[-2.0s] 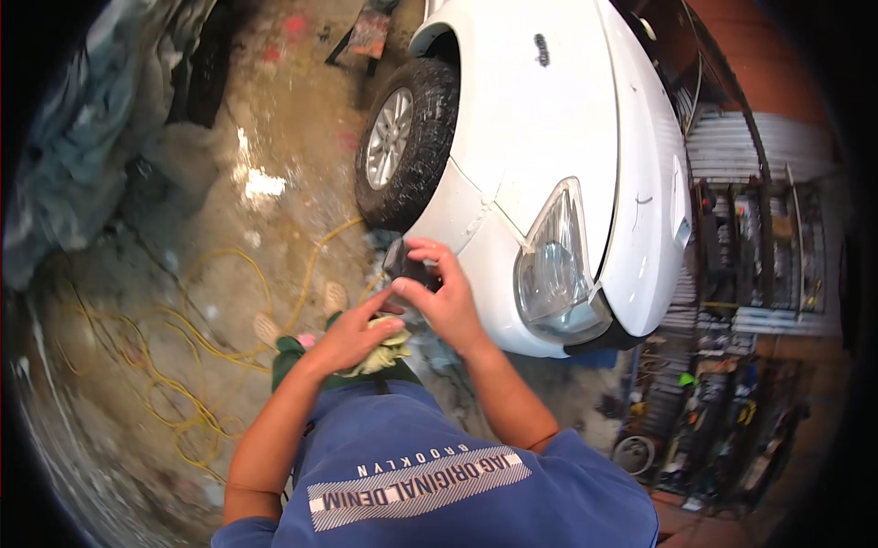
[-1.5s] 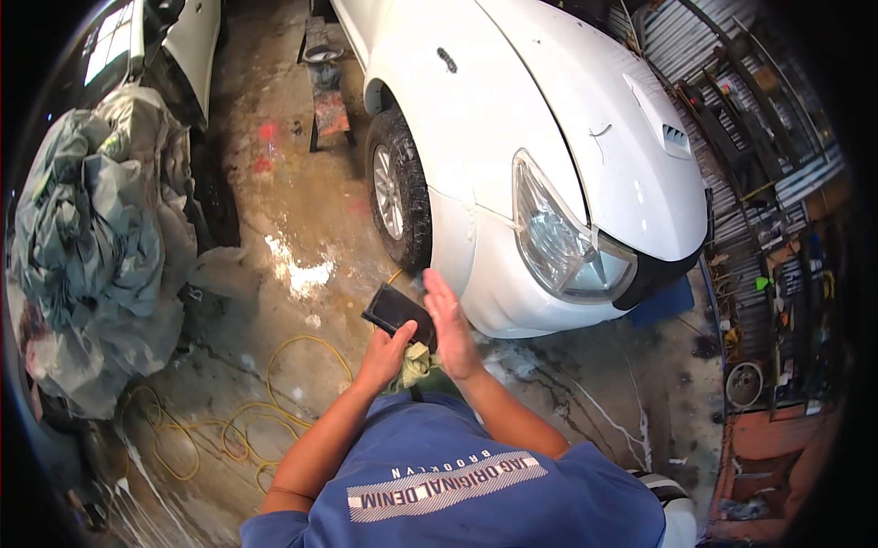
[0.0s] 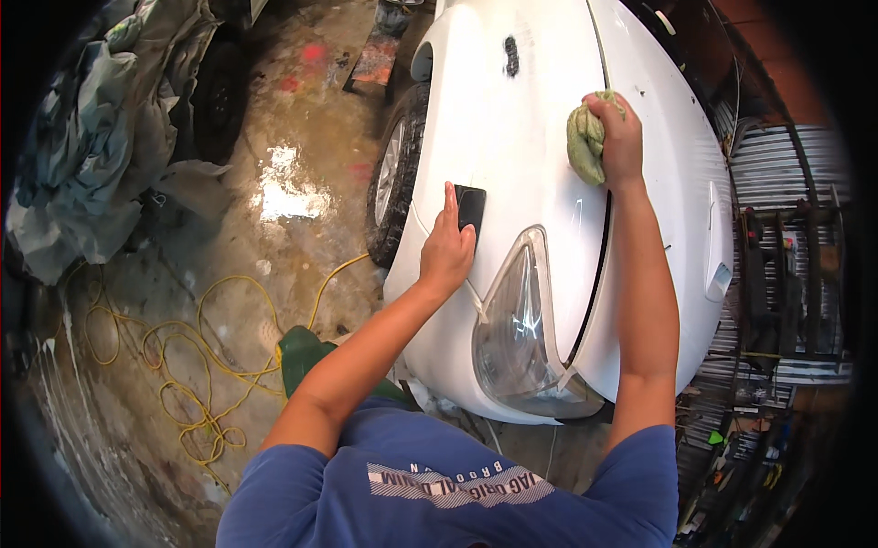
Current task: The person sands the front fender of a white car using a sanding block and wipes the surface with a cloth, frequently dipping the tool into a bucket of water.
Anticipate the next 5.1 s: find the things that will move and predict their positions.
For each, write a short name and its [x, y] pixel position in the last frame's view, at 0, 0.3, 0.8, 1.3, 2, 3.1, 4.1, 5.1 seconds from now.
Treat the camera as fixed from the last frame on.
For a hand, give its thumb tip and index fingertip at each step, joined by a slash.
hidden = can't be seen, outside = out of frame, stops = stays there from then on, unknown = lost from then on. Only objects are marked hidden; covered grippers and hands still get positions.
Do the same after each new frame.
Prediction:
black sanding block: [466, 214] [470, 199] [471, 166] [467, 182] [467, 165] [501, 178] [473, 108] [454, 113]
green cloth: [590, 140] [593, 119] [590, 115] [592, 118] [590, 117] [579, 113] [570, 109] [527, 87]
left hand: [470, 227]/[443, 184] [476, 206]/[452, 161] [474, 191]/[456, 143] [471, 199]/[448, 154] [475, 176]/[448, 137] [515, 163]/[486, 115] [488, 114]/[466, 77] [481, 99]/[461, 67]
right hand: [594, 101]/[585, 103] [603, 83]/[590, 82] [602, 82]/[587, 79] [606, 81]/[591, 76] [599, 84]/[585, 80] [592, 80]/[586, 77] [587, 73]/[579, 67] [533, 47]/[526, 50]

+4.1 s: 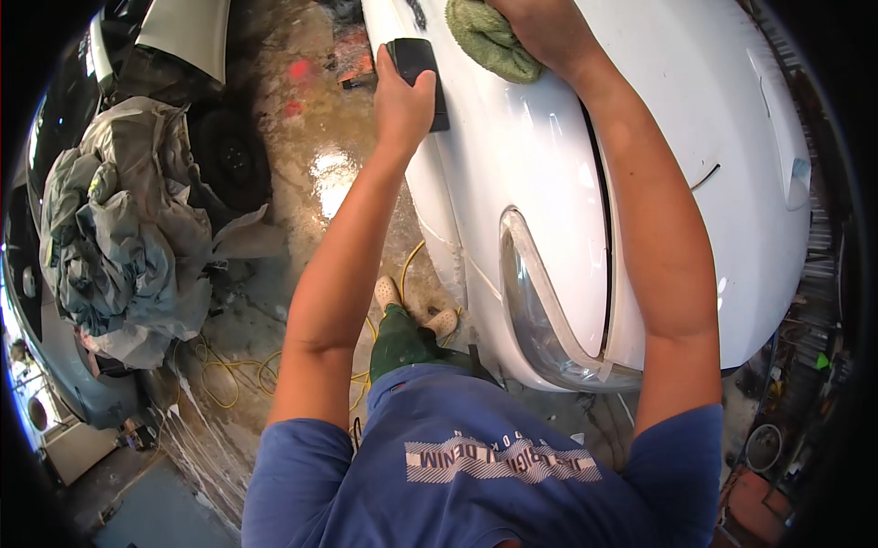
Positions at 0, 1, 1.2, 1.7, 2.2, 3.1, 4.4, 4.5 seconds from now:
black sanding block: [417, 82] [409, 93] hidden hidden hidden [443, 147] [474, 177] [467, 163]
green cloth: [490, 38] [447, 33] hidden hidden hidden [465, 43] [509, 36] [509, 37]
left hand: [435, 81]/[393, 53] [422, 67]/[388, 44] [493, 141]/[453, 92] [557, 114]/[533, 72] [542, 95]/[521, 61] [442, 132]/[404, 93] [484, 161]/[433, 117] [474, 148]/[423, 107]
right hand: outside outside outside outside outside [422, 11]/outside [479, 3]/outside outside

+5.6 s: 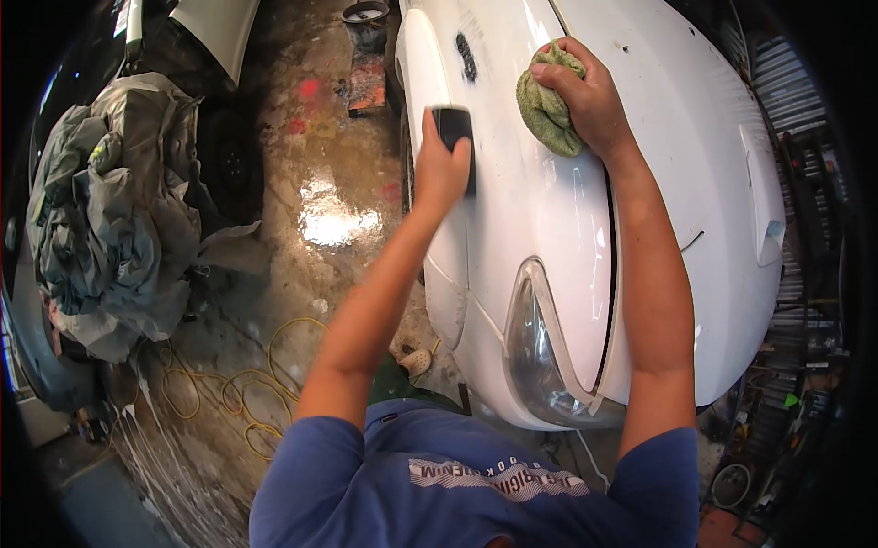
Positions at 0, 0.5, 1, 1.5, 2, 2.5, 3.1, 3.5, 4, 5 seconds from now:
black sanding block: [454, 144] [471, 120] [483, 135] [491, 196] [489, 221] [493, 154] [474, 98] [462, 138] [470, 113] [458, 104]
left hand: [469, 153]/[428, 122] [484, 124]/[439, 91] [485, 133]/[444, 95] [499, 185]/[459, 140] [500, 201]/[459, 153] [501, 150]/[460, 105] [486, 110]/[448, 75] [478, 152]/[438, 111] [482, 139]/[447, 94] [467, 106]/[428, 81]
right hand: [539, 70]/[539, 66] [535, 67]/[535, 64] [536, 67]/[534, 63] [544, 73]/[544, 69] [544, 73]/[542, 68] [538, 70]/[538, 62] [539, 66]/[538, 56] [544, 68]/[540, 59] [550, 65]/[547, 60] [555, 79]/[555, 75]

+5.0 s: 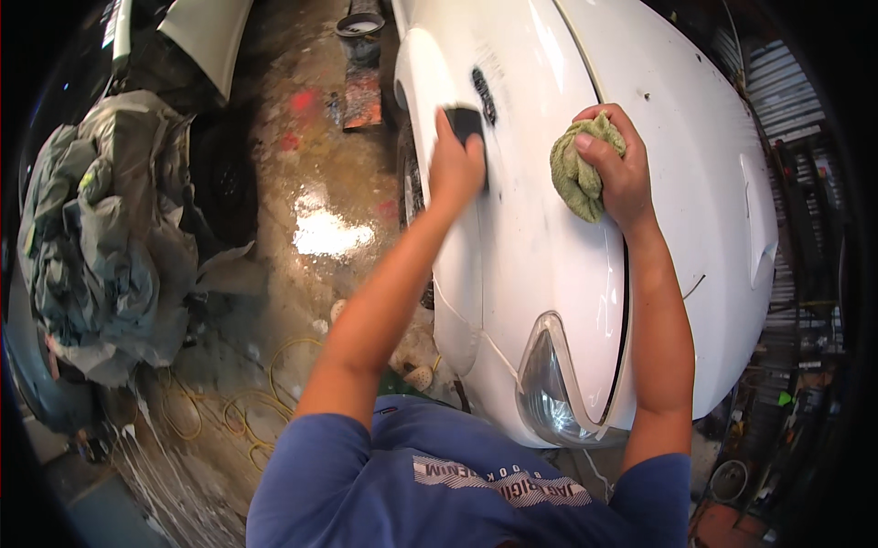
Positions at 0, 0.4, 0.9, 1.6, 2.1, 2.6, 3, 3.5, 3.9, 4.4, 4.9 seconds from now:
black sanding block: [466, 141] [469, 132] [454, 61] [471, 56] [388, 23] [239, 182] [228, 171] [208, 173] [205, 162] [216, 147] [223, 136]
green cloth: [580, 167] [596, 178] [592, 146] [592, 155] [600, 163] [462, 68] [386, 164] [349, 68] [361, 52] [361, 32] [361, 10]
left hand: [476, 144]/[435, 115] [479, 132]/[441, 100] [460, 64]/[427, 45] [476, 54]/[444, 23] [394, 24]/[377, 6] [248, 187]/[233, 185] [233, 177]/[226, 177] [214, 175]/[210, 177] [217, 160]/[213, 165] [226, 144]/[221, 150] [227, 140]/[226, 139]
right hand: [581, 139]/[578, 129] [598, 157]/[597, 141] [594, 128]/[594, 114] [592, 145]/[596, 128] [603, 151]/[615, 155] [465, 56]/[486, 62] [381, 153]/[395, 150] [345, 65]/[354, 60] [356, 50]/[370, 48] [363, 77]/[366, 82] [361, 14]/[363, 7]

